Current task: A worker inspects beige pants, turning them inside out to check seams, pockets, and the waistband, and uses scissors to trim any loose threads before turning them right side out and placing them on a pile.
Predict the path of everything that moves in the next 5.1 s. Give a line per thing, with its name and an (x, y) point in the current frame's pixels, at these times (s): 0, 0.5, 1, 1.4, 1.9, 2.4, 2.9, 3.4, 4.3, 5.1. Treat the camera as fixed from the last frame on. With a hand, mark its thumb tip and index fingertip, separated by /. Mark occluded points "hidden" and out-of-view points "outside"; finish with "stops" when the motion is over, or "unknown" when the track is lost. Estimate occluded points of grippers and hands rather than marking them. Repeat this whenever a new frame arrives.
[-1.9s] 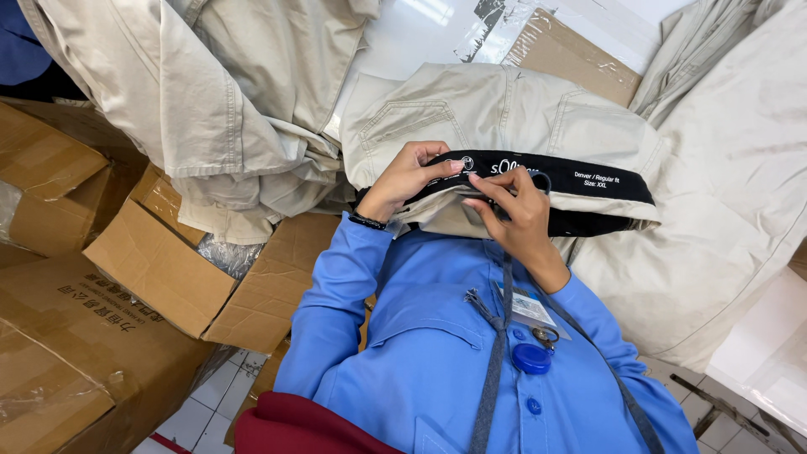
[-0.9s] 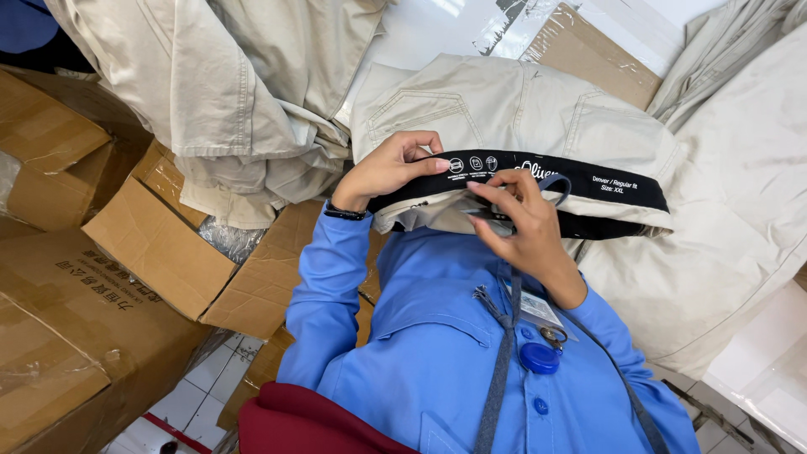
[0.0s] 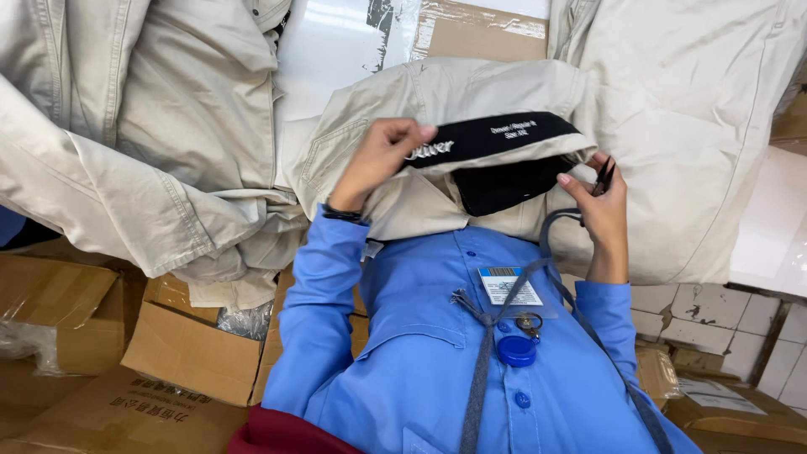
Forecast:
beige pants with black inner waistband: (448, 145) (410, 158) (419, 147) (420, 142) (418, 137) (411, 138) (422, 144) (429, 142) (398, 144) (412, 149)
small black thread scissors: (603, 177) (551, 162) (545, 158) (491, 186) (472, 180) (472, 173) (567, 132) (529, 139) (451, 189) (507, 173)
left hand: (433, 140)/(424, 159) (288, 162)/(271, 197) (403, 147)/(386, 155) (440, 148)/(429, 150) (446, 160)/(434, 159) (440, 148)/(431, 154) (440, 148)/(428, 154) (450, 180)/(430, 183) (294, 117)/(304, 123) (467, 142)/(459, 145)
right hand: (559, 184)/(584, 161) (522, 151)/(521, 143) (520, 156)/(522, 134) (476, 193)/(480, 168) (451, 194)/(436, 184) (463, 176)/(440, 173) (555, 127)/(588, 93) (498, 144)/(506, 144) (426, 213)/(422, 193) (486, 180)/(499, 150)

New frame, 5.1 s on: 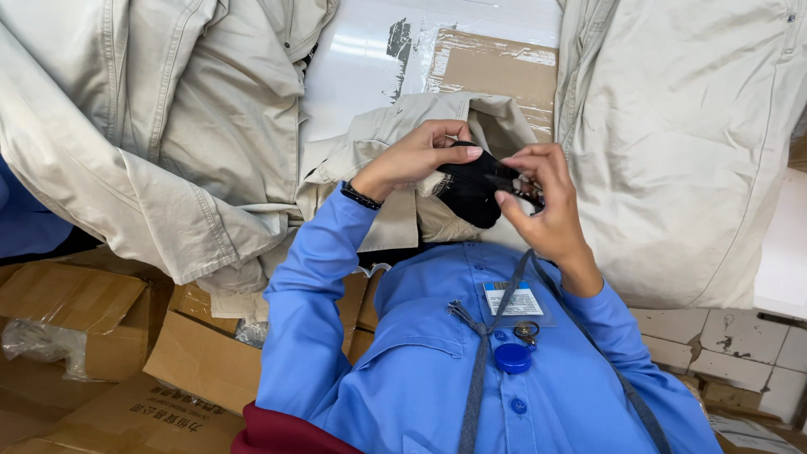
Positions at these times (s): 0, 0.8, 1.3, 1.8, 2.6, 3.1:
beige pants with black inner waistband: (429, 164) (434, 169) (438, 173) (437, 167) (402, 170) (375, 168)
small black thread scissors: (520, 187) (559, 171) (527, 175) (571, 141) (524, 156) (513, 108)
left hand: (481, 157)/(474, 161) (463, 169)/(449, 165) (424, 158)/(413, 153) (440, 124)/(426, 114) (323, 243)/(333, 234) (298, 194)/(329, 183)
right hand: (499, 194)/(511, 165) (524, 184)/(542, 155) (494, 174)/(490, 181) (538, 133)/(536, 137) (498, 171)/(499, 185) (478, 122)/(506, 85)

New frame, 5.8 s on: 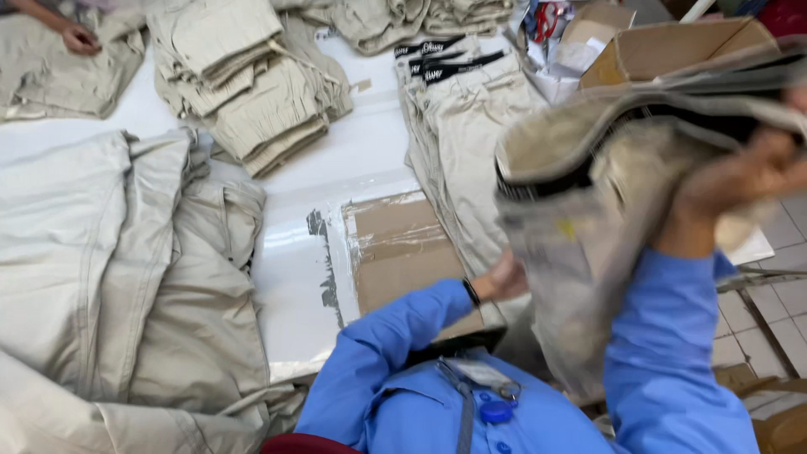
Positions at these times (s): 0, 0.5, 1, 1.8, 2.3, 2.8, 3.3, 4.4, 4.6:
beige pants with black inner waistband: (605, 227) (525, 192) (523, 183) (528, 175) (520, 175) (519, 161) (515, 174) (528, 214) (532, 215)
left hand: (528, 245)/(566, 249) (460, 184)/(456, 192) (518, 126)/(509, 106) (489, 119)/(489, 102) (498, 131)/(489, 104) (497, 129)/(494, 123) (484, 144)/(484, 137) (464, 163)/(441, 146) (459, 160)/(448, 128)
right hand: (777, 151)/(792, 129) (497, 219)/(511, 194) (513, 121)/(510, 112) (482, 137)/(485, 131) (493, 134)/(493, 131) (497, 116)/(499, 115) (505, 103)/(510, 103) (486, 379)/(503, 370) (481, 395)/(481, 367)

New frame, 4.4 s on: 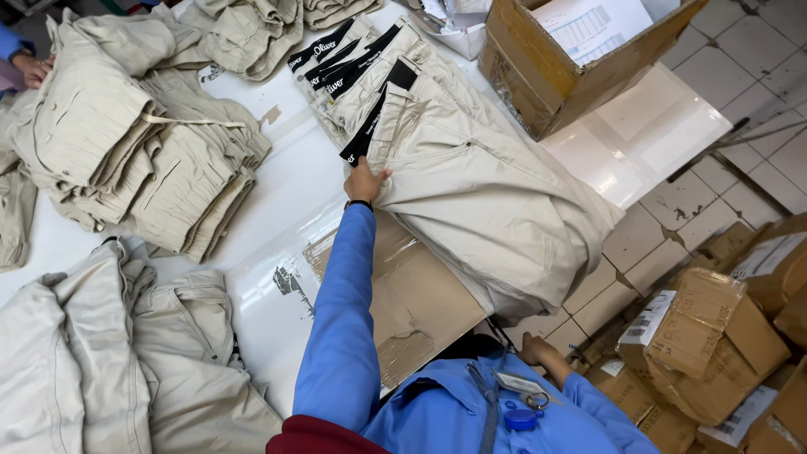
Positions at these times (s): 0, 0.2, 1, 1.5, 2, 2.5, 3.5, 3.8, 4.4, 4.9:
beige pants with black inner waistband: (479, 195) (483, 196) (468, 187) (462, 177) (482, 169) (493, 179) (530, 112) (454, 177) (459, 201) (459, 201)
small black thread scissors: hidden hidden (656, 320) (424, 169) (440, 159) (590, 237) (591, 260) (557, 251) (377, 324) (295, 416)
left hand: (397, 172)/(368, 162) (391, 170)/(366, 143) (382, 127)/(374, 117) (397, 143)/(401, 153) (394, 128)/(390, 135) (429, 148)/(426, 136) unknown
right hand: (504, 363)/(517, 345) (504, 380)/(496, 352) (651, 318)/(666, 309) (419, 177)/(424, 151) (431, 162)/(436, 147) (586, 235)/(596, 226) (569, 249)/(592, 228) (545, 251)/(546, 243) (372, 333)/(374, 336) (283, 439)/(287, 437)

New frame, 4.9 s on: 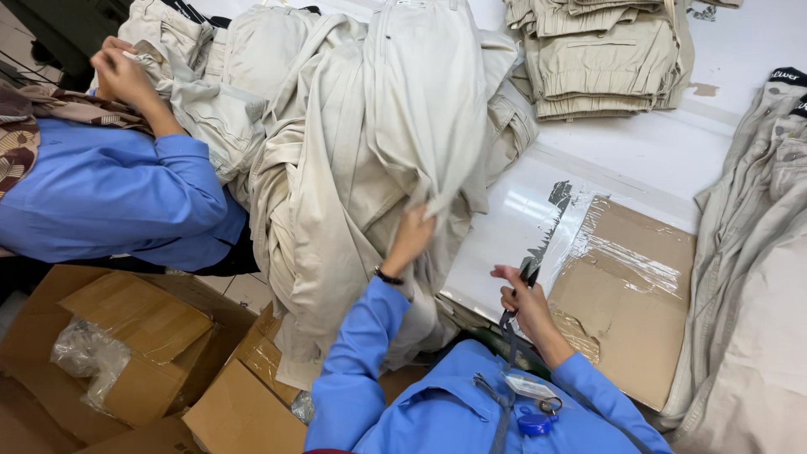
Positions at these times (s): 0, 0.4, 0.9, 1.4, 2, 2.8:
small black thread scissors: (527, 274) (568, 267) (741, 391) (772, 377) (688, 361) hidden
beige pants with black inner waistband: (426, 113) (523, 279) (577, 294) outside outside (799, 236)
left hand: (440, 222)/(446, 211) (541, 379)/(546, 380) (552, 241)/(525, 238) outside outside/(737, 448) (626, 52)/(603, 52)
right hand: (508, 274)/(497, 275) (544, 263)/(532, 265) (706, 381)/(703, 373) (800, 421)/(789, 411) (791, 386)/(798, 378) outside

